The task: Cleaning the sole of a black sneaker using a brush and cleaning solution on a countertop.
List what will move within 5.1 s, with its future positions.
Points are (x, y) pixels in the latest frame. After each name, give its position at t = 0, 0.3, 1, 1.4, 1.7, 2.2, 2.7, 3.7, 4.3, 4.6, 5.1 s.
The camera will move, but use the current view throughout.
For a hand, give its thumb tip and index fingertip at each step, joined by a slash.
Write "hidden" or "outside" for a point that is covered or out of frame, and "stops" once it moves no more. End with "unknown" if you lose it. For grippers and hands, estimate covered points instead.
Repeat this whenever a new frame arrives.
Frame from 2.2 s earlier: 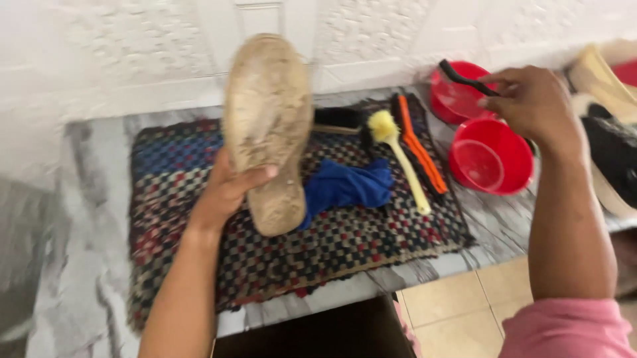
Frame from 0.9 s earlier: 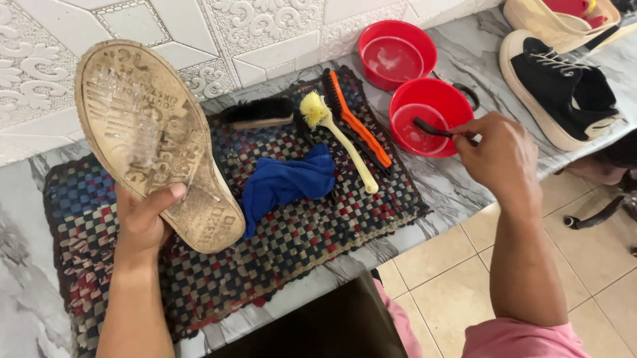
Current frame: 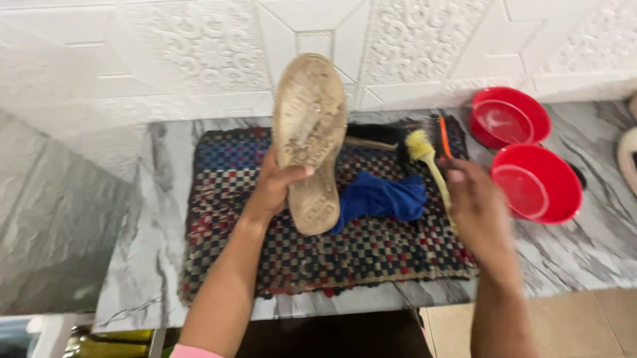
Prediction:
small black scrub brush: (448, 164) (366, 88) (371, 62) (357, 113) (378, 82) (385, 79) (386, 77) (389, 100) (381, 119) (389, 120) (379, 122)
left hand: (317, 171)/(307, 131) (319, 174)/(311, 128) (317, 174)/(321, 134) (313, 175)/(322, 133) (316, 173)/(322, 137) (315, 175)/(323, 135) (316, 174)/(322, 135) stops
right hand: (455, 171)/(440, 157) (369, 90)/(380, 101) (343, 57)/(383, 67) (328, 126)/(373, 118) (344, 89)/(399, 97) (356, 81)/(402, 78) (355, 79)/(397, 73) (361, 115)/(403, 99) (351, 138)/(390, 126) (369, 147)/(428, 135) (345, 140)/(389, 124)

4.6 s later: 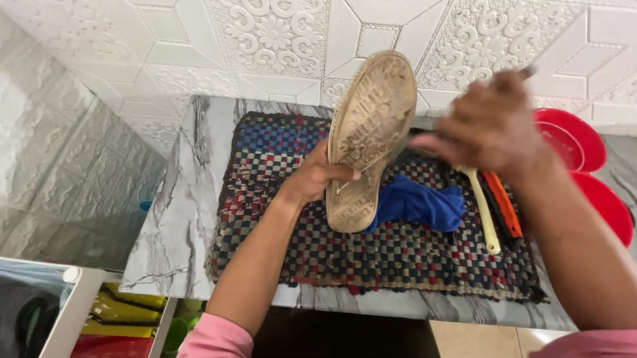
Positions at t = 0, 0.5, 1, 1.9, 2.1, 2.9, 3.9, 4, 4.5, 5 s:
small black scrub brush: (443, 129) (439, 130) (423, 141) (399, 142) (403, 134) (426, 115) (415, 124) (403, 146) (407, 146) (400, 147)
right hand: (416, 154)/(483, 151) (399, 143)/(447, 134) (385, 150)/(425, 134) (372, 135)/(401, 134) (379, 127)/(411, 125) (399, 115)/(434, 107) (388, 120)/(424, 113) (374, 146)/(409, 138) (378, 145)/(416, 138) (369, 149)/(402, 140)

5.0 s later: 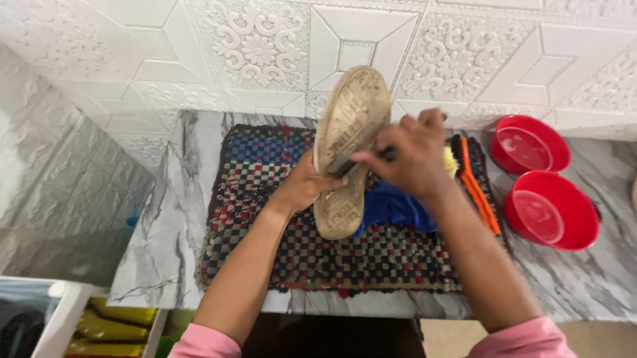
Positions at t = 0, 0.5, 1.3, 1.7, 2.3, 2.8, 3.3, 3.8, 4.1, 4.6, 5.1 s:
black sneaker with tan sole: (349, 149) (353, 153) (343, 146) (330, 148) (314, 142) (323, 151) (337, 154) (339, 156) stops
small black scrub brush: (380, 154) (389, 153) (511, 121) (549, 155) (588, 229) (557, 208) (388, 100) (363, 113) (373, 98) (363, 136) (357, 156)
left hand: (352, 188)/(353, 140) (356, 189)/(358, 142) (292, 136)/(346, 125) (283, 136)/(327, 121) (280, 135)/(309, 103) (278, 133)/(327, 120) (294, 128)/(351, 119) (299, 129)/(357, 129) (301, 134)/(350, 129) (308, 131)/(355, 134) (304, 130)/(356, 133)
right hand: (351, 157)/(382, 148) (363, 155)/(400, 149) (517, 143)/(521, 127) (569, 168)/(553, 155) (607, 247)/(595, 236) (575, 233)/(568, 220) (396, 97)/(406, 104) (354, 112)/(378, 109) (371, 91)/(387, 96) (351, 139)/(370, 127) (339, 168)/(363, 156)

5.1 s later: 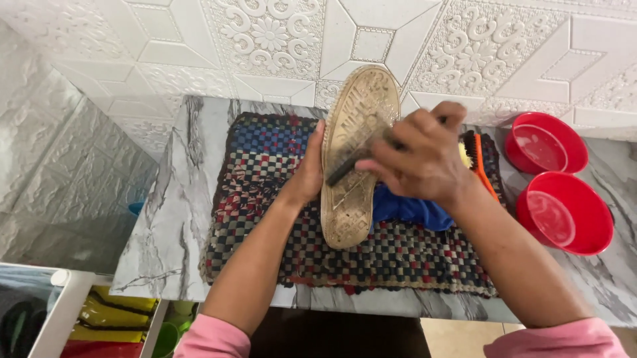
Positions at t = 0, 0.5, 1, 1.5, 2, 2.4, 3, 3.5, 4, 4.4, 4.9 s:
black sneaker with tan sole: (356, 154) (355, 154) (355, 153) (359, 153) (358, 155) (352, 154) (361, 156) (362, 158) (349, 152) (345, 152) (341, 153)
small black scrub brush: (373, 151) (375, 151) (386, 140) (397, 139) (417, 138) (371, 187) (387, 187) (484, 124) (578, 159) (606, 168) (597, 222)
left hand: (320, 122)/(372, 126) (325, 112)/(371, 112) (319, 118)/(365, 120) (318, 122)/(374, 117) (323, 128)/(378, 129) (315, 119)/(371, 117) (320, 125)/(376, 125) (321, 133)/(370, 128) (313, 140)/(342, 130) (297, 128)/(345, 104) (296, 125)/(342, 112)
right hand: (354, 163)/(379, 151) (359, 159)/(384, 150) (392, 135)/(414, 128) (387, 138)/(414, 132) (409, 131)/(430, 132) (358, 197)/(378, 190) (378, 191)/(398, 186) (487, 120)/(495, 125) (598, 165)/(587, 158) (629, 174)/(619, 172) (624, 241)/(610, 229)

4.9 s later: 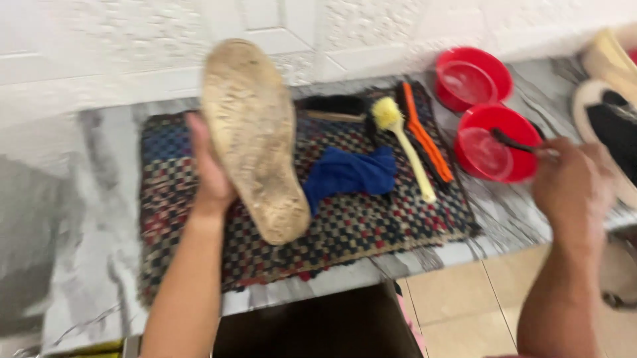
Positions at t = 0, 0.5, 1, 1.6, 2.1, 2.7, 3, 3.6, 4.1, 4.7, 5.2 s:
black sneaker with tan sole: (255, 139) (253, 146) (265, 146) (257, 149) (259, 151) (258, 151) (241, 158) (245, 159) (252, 156) (260, 140) (255, 154)
small black scrub brush: (526, 147) (299, 85) (262, 72) (280, 116) (279, 79) (281, 92) (276, 127) (264, 124) (251, 108) (235, 118) (227, 124)
left hand: (189, 121)/(244, 93) (192, 132)/(256, 85) (238, 126)/(247, 90) (242, 131)/(249, 93) (243, 141)/(250, 98) (237, 147)/(249, 107) (226, 147)/(244, 110) (230, 148)/(249, 116) (231, 148)/(249, 119) (195, 117)/(247, 105) (195, 122)/(251, 106)
right hand: (550, 161)/(538, 151) (320, 123)/(302, 75) (286, 113)/(264, 74) (298, 167)/(282, 125) (297, 118)/(281, 86) (302, 133)/(283, 101) (296, 164)/(275, 129) (285, 166)/(266, 129) (271, 151)/(256, 118) (264, 164)/(239, 128) (260, 167)/(232, 132)

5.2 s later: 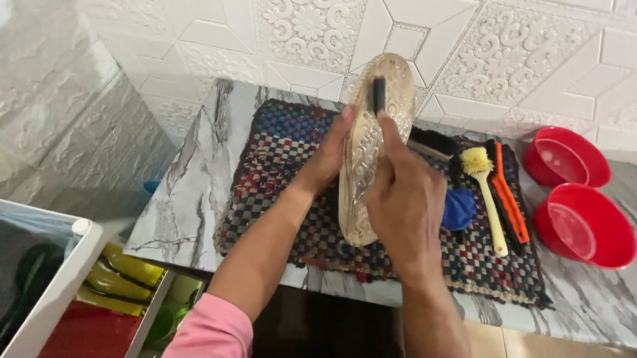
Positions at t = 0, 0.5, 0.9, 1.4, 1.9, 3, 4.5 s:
black sneaker with tan sole: (373, 149) (370, 151) (371, 147) (373, 148) (369, 156) (372, 152) (361, 129)
small black scrub brush: (381, 111) (379, 87) (372, 101) (377, 113) (391, 61) (419, 85) (626, 187)
left hand: (342, 106)/(383, 110) (349, 106)/(384, 105) (338, 106)/(381, 101) (349, 113)/(378, 107) (346, 112)/(374, 102) (358, 128)/(390, 104) (339, 115)/(357, 71)
right hand: (391, 156)/(382, 119) (386, 137)/(379, 100) (384, 153)/(375, 112) (383, 161)/(382, 120) (402, 99)/(395, 65) (420, 125)/(416, 93) outside/(636, 193)

